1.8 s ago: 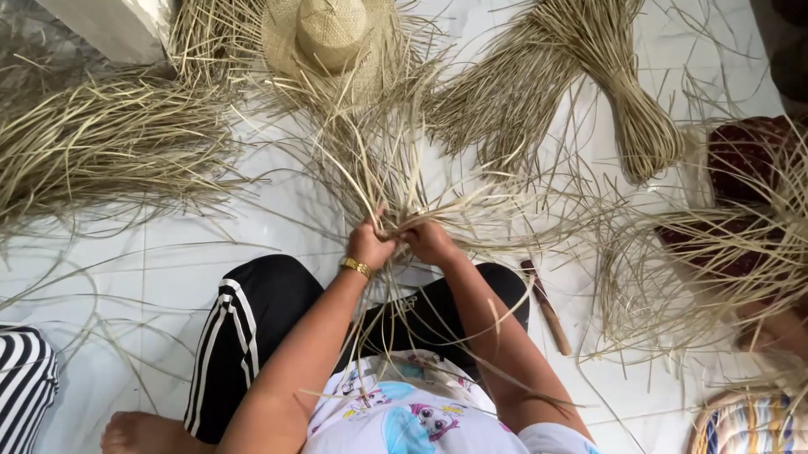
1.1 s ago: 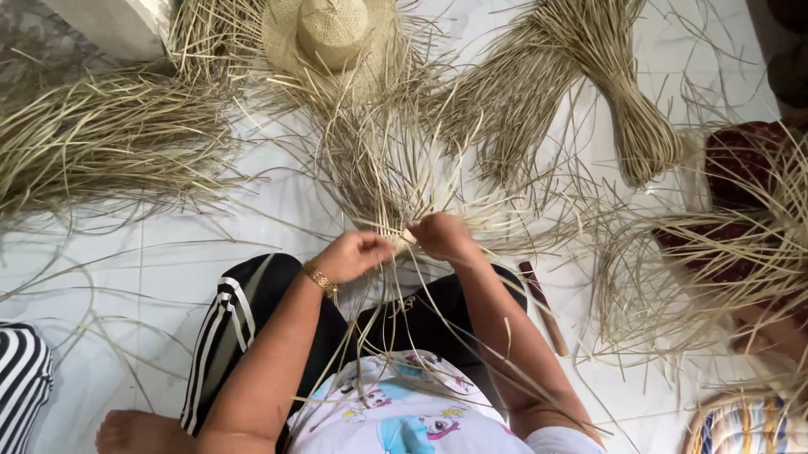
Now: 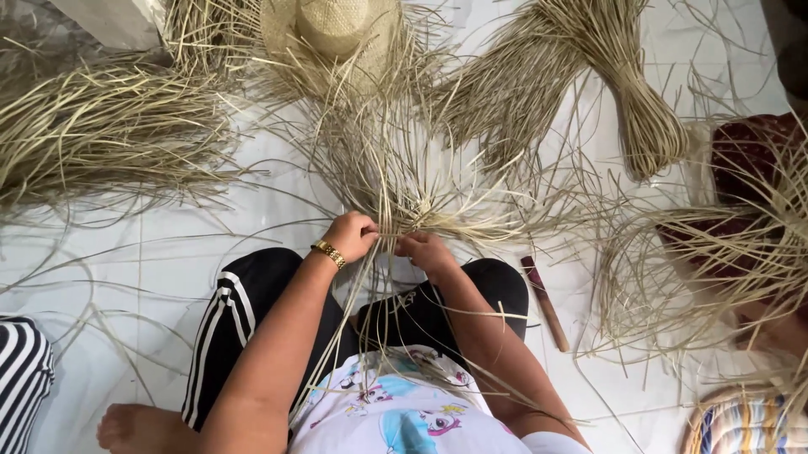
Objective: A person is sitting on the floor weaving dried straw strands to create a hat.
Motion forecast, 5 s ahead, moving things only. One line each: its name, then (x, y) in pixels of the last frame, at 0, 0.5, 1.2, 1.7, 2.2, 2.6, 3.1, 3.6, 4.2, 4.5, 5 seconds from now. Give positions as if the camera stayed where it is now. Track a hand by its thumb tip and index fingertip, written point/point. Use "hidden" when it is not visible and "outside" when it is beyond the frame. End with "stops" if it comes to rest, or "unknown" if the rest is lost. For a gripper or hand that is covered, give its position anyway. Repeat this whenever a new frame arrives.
left hand: (377, 236)/(375, 233) (386, 242)/(384, 237) (374, 232)/(375, 231) (376, 234)/(375, 234) (378, 237)/(379, 236) (377, 234)/(376, 241) (382, 227)/(383, 228) (394, 239)/(394, 238) (388, 236)/(390, 236) stops
right hand: (398, 235)/(399, 239) (383, 232)/(389, 229) (409, 242)/(407, 222) (411, 170)/(413, 173) (386, 237)/(391, 226) (384, 238)/(386, 236) (384, 228)/(393, 229) (406, 220)/(402, 225) (398, 233)/(397, 232) (396, 230)/(399, 233) (396, 222)/(399, 228)

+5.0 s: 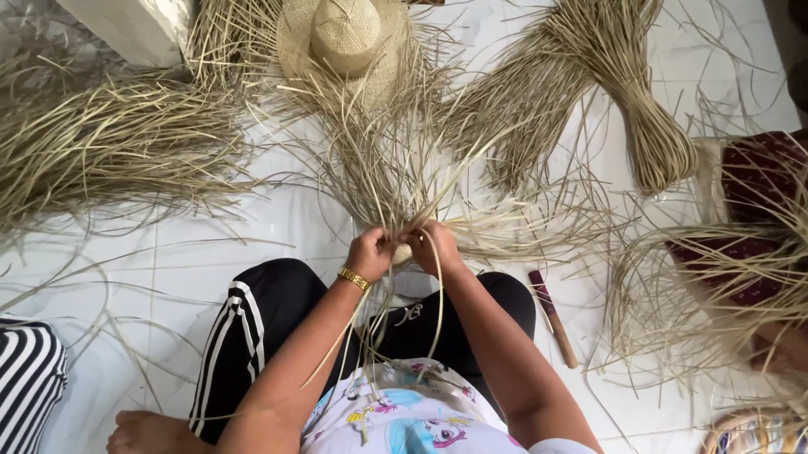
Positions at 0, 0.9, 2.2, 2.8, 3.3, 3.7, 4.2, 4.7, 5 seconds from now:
left hand: (396, 244)/(393, 245) (393, 243)/(395, 242) (388, 242)/(390, 242) (390, 248)/(388, 243) (384, 246)/(381, 253) (401, 253)/(388, 260) (395, 245)/(395, 239) (379, 217)/(388, 211) (398, 243)/(408, 234)
right hand: (403, 235)/(406, 240) (407, 240)/(409, 241) (403, 243)/(409, 246) (401, 237)/(401, 242) (391, 247)/(398, 241) (429, 263)/(407, 279) (400, 241)/(407, 239) (366, 249)/(347, 248) (403, 242)/(416, 271)

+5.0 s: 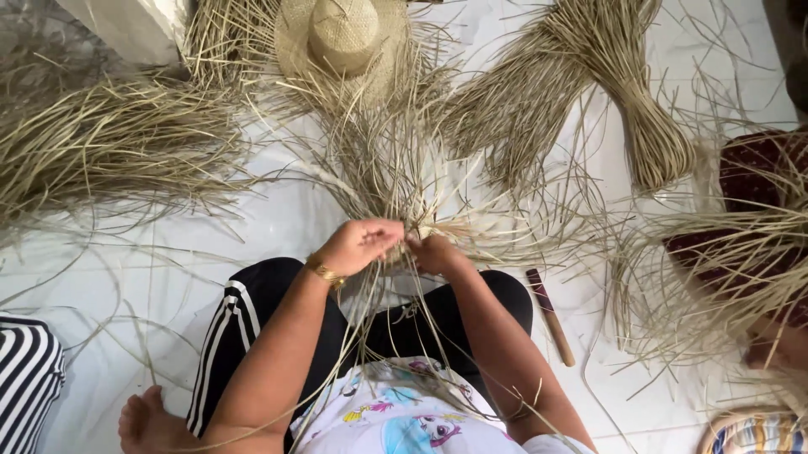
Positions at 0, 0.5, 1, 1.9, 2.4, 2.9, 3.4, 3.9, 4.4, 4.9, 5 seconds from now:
left hand: (396, 241)/(406, 232) (382, 243)/(381, 238) (391, 248)/(378, 246) (391, 244)/(387, 240) (387, 246)/(388, 243) (388, 245)/(387, 243) (389, 243)/(387, 243) (394, 237)/(398, 236) (404, 246)/(404, 246) (394, 239)/(392, 241) (393, 241)/(390, 244)
right hand: (400, 240)/(414, 270) (401, 246)/(400, 262) (399, 252)/(396, 265) (400, 236)/(410, 242) (397, 265)/(388, 259) (405, 218)/(399, 213) (397, 243)/(402, 245) (409, 238)/(407, 236) (409, 238)/(411, 234) (400, 249)/(402, 246) (408, 247)/(411, 245)

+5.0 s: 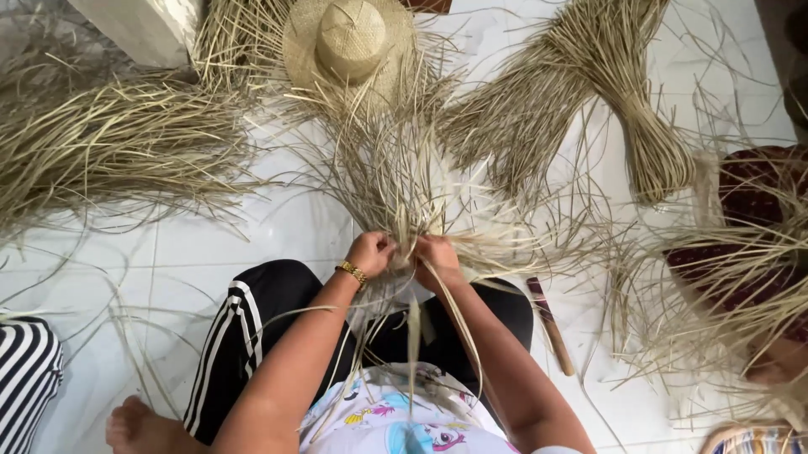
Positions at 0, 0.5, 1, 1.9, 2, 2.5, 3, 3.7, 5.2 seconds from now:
right hand: (409, 253)/(412, 251) (402, 244)/(407, 239) (403, 247)/(402, 243) (406, 249)/(408, 244) (403, 250)/(405, 250) (399, 251)/(403, 257) (396, 239)/(395, 241) (398, 242)/(396, 241) (405, 245)/(406, 241)

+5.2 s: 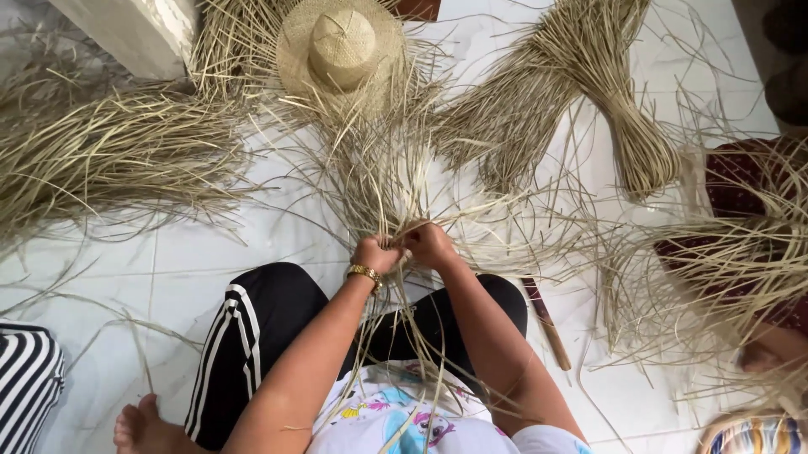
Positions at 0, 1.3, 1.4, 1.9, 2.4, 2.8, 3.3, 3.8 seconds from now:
left hand: (404, 250)/(392, 262) (396, 239)/(398, 238) (388, 235)/(385, 227) (389, 254)/(377, 242) (391, 251)/(387, 247) (395, 253)/(386, 247) (394, 251)/(390, 252) (389, 239)/(389, 242)
right hand: (400, 246)/(402, 242) (403, 239)/(399, 266) (399, 248)/(399, 265) (392, 250)/(400, 253) (409, 252)/(409, 265) (396, 245)/(396, 241) (393, 278)/(386, 264) (423, 257)/(410, 240)

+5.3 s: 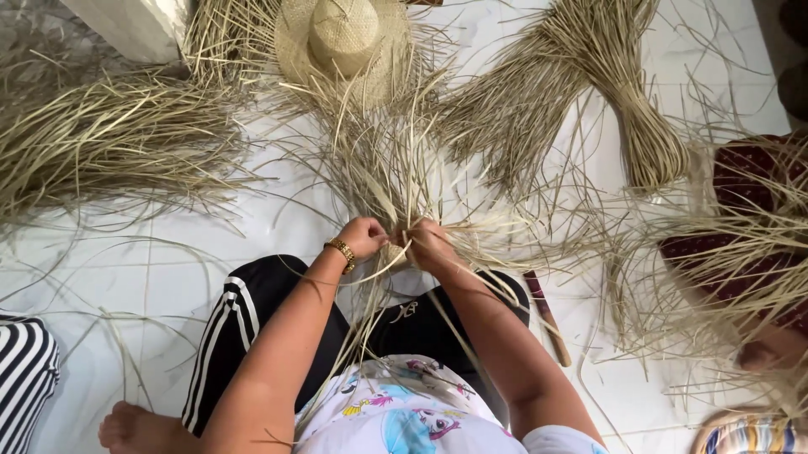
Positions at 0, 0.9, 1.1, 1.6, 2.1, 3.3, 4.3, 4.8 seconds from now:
partly woven straw hat with loose strands: (398, 242) (408, 250) (418, 259) (417, 257) (412, 250) (406, 253) stops
left hand: (389, 241)/(386, 238) (406, 253)/(405, 251) (409, 254)/(408, 254) (407, 258)/(407, 256) (402, 245)/(400, 244) (402, 255)/(401, 255) (398, 255)/(396, 259) (392, 253)/(393, 255)
right hand: (392, 236)/(399, 242) (413, 245)/(415, 245) (429, 249)/(430, 249) (420, 257)/(418, 259) (412, 246)/(425, 246) (407, 245)/(409, 239) (407, 242)/(408, 243) (407, 254)/(403, 251)

